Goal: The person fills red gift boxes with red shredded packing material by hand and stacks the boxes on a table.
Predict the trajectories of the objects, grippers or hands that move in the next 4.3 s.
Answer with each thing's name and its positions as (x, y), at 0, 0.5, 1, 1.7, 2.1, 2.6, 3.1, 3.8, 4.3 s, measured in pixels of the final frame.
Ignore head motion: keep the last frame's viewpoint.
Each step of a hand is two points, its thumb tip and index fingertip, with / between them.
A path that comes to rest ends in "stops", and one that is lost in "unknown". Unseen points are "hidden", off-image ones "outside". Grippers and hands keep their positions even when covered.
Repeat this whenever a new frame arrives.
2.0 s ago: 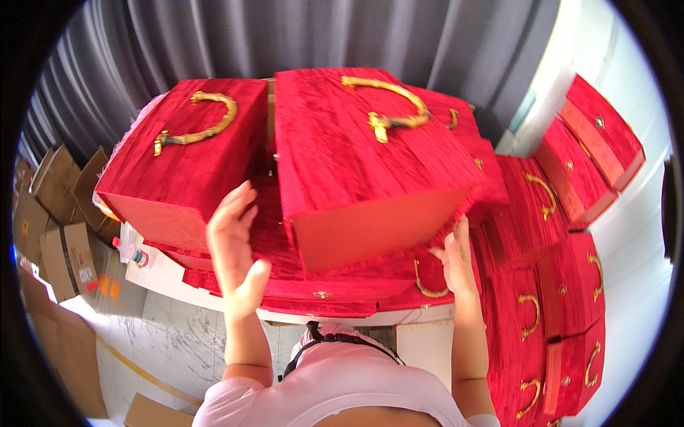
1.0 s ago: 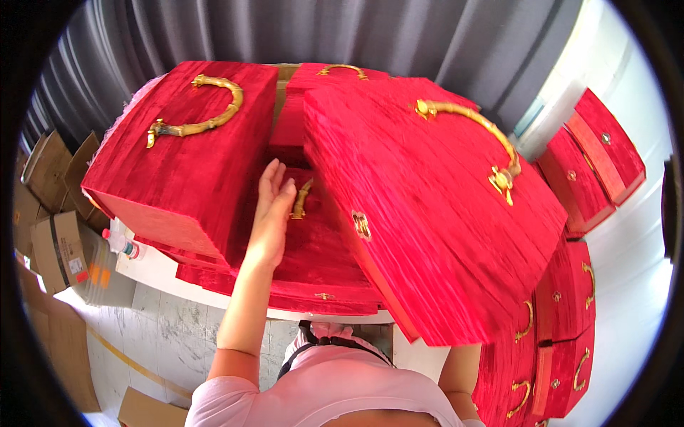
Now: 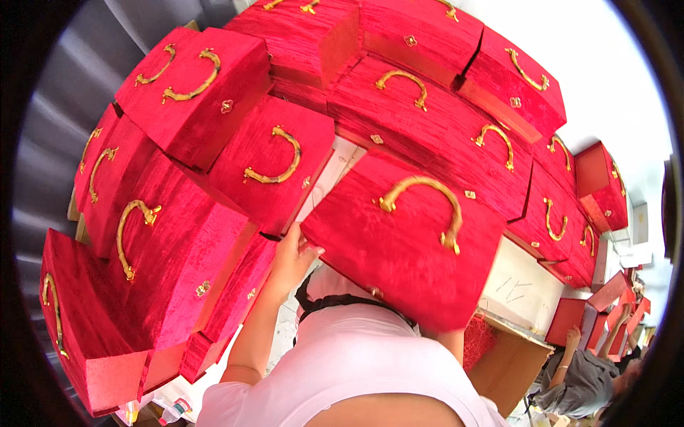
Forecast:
red velvet gift box with gold handle: (404, 235) (402, 201) (405, 203) (409, 208) (410, 207) (410, 208) (419, 215) (408, 202) (410, 201)
left hand: (323, 248)/(314, 223) (337, 221)/(326, 214) (346, 228)/(329, 214) (351, 236)/(343, 222) (354, 237)/(349, 225) (353, 237)/(347, 226) (358, 246)/(364, 235) (360, 256)/(367, 243) (351, 224)/(359, 220)
right hand: (454, 257)/(452, 254) (441, 266)/(438, 266) (388, 256)/(387, 256) (395, 256)/(387, 259) (397, 255)/(393, 257) (403, 259)/(392, 255) (475, 263)/(477, 237) (438, 145)/(448, 131) (467, 361)/(478, 361)

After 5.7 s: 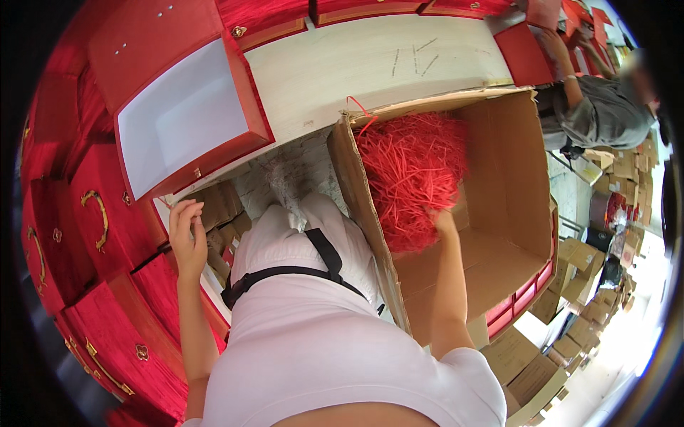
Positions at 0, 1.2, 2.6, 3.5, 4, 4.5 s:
bunch of red shredded paper: (419, 187) (482, 236) (520, 248) (483, 138) (402, 19) (134, 116)
left hand: (195, 219)/(200, 205) (227, 191)/(236, 182) (460, 248)/(496, 143) (495, 161)/(499, 105) outside (109, 126)/(107, 117)
right hand: (423, 205)/(428, 193) (514, 251)/(529, 238) (562, 289)/(575, 275) (478, 277)/(493, 269) (487, 259)/(494, 253) (470, 163)/(472, 154)

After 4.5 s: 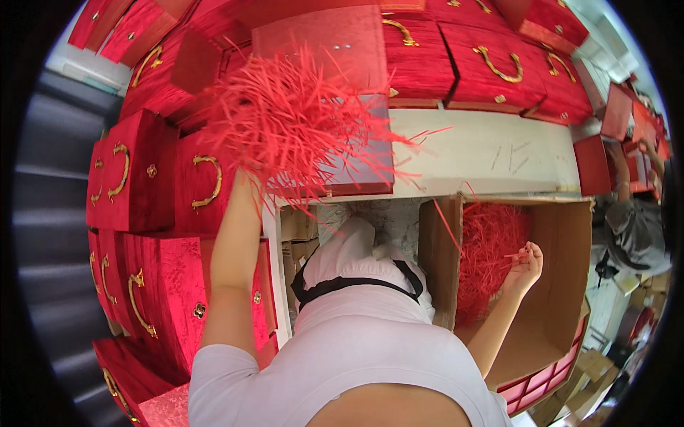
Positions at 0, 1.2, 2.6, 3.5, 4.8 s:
bunch of red shredded paper: (294, 120) (334, 163) (331, 154) stops
bunch of red shredded paper: hidden hidden hidden (507, 269) (309, 77)
left hand: (268, 115)/(257, 104) (305, 153)/(308, 126) (273, 173)/(281, 159) (352, 206)/(363, 194) (281, 191)/(287, 180)
right hand: (530, 250)/(533, 244) (359, 150)/(361, 143) (444, 262)/(466, 261) (512, 280)/(522, 269) (315, 94)/(314, 84)

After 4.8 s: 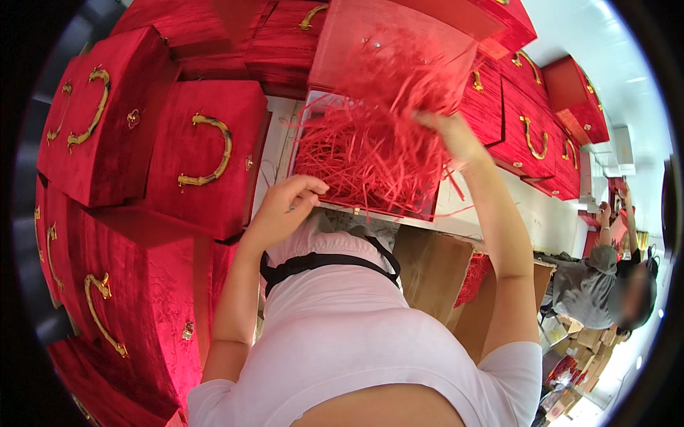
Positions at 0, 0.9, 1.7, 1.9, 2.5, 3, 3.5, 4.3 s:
bunch of red shredded paper: (406, 91) (363, 154) (369, 155) (369, 158) (368, 163) (362, 165) (364, 164) (365, 154)
left hand: (313, 200)/(324, 190) (335, 162)/(341, 145) (355, 160)/(353, 162) (389, 165)/(393, 160) (390, 139)/(402, 139) (377, 163)/(389, 152) (327, 148)/(333, 126) (310, 198)/(308, 197)
right hand: (410, 116)/(402, 98) (383, 178)/(378, 145) (388, 190)/(388, 162) (389, 186)/(393, 175) (402, 195)/(402, 183) (378, 197)/(390, 177) (393, 158)/(402, 141) (358, 201)/(342, 196)

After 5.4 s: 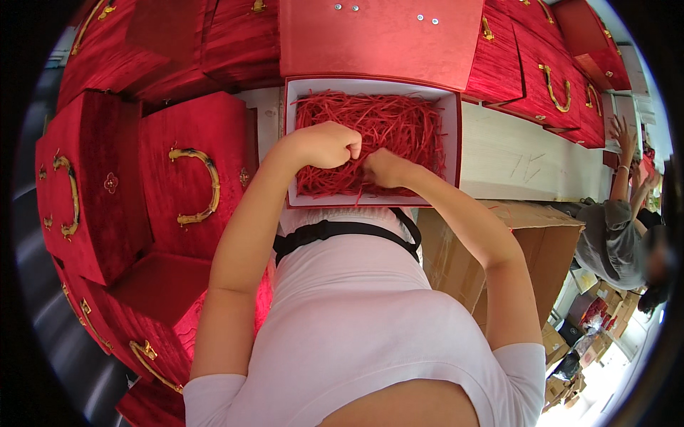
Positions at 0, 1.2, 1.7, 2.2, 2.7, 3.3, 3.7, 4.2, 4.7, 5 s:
red velvet gift box with gold handle: (372, 130) (372, 130) (379, 128) (462, 141) (536, 159) (584, 184) stops
red velvet gift box with gold handle: (162, 344) (162, 344) (162, 344) (162, 344) (162, 344) (162, 344) (162, 344) (162, 344) (162, 344) (188, 396)
bunch of red shredded paper: (369, 142) (362, 144) (389, 145) (389, 145) (389, 145) (389, 145) hidden hidden hidden hidden
bunch of red shredded paper: (372, 137) (367, 139) (394, 143) (394, 143) (394, 143) (394, 143) hidden hidden hidden hidden
left hand: (341, 153)/(351, 157) (346, 151)/(351, 136) (286, 159)/(289, 135) (400, 163)/(403, 131) (522, 172)/(501, 138) (573, 167)/(573, 169) (395, 151)/(402, 138) (266, 249)/(268, 222) (242, 410)/(228, 410) (254, 406)/(246, 413)
right hand: (371, 179)/(371, 178) (391, 142)/(398, 120) (438, 179)/(441, 175) (467, 229)/(469, 228) (469, 267)/(472, 265) (472, 280)/(475, 279) (436, 196)/(436, 196) (144, 50)/(169, 27) (124, 227)/(127, 220) (141, 298)/(143, 293)

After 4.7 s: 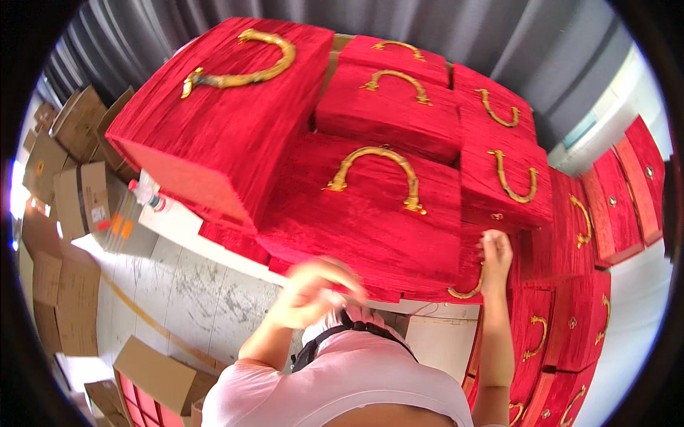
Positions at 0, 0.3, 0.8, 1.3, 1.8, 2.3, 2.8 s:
red velvet gift box with gold handle: (366, 213) (360, 216) (411, 274) (445, 395) (432, 371) stops
left hand: (340, 296)/(355, 287) (264, 256)/(251, 234) (302, 264)/(306, 244) (411, 353)/(418, 340) (417, 325)/(424, 312) (416, 347)/(423, 326) (415, 345)/(425, 331)
right hand: (486, 235)/(485, 236) (450, 229)/(452, 235) (496, 327)/(495, 333) outside outside (398, 375)/(396, 375) (397, 376)/(395, 374)

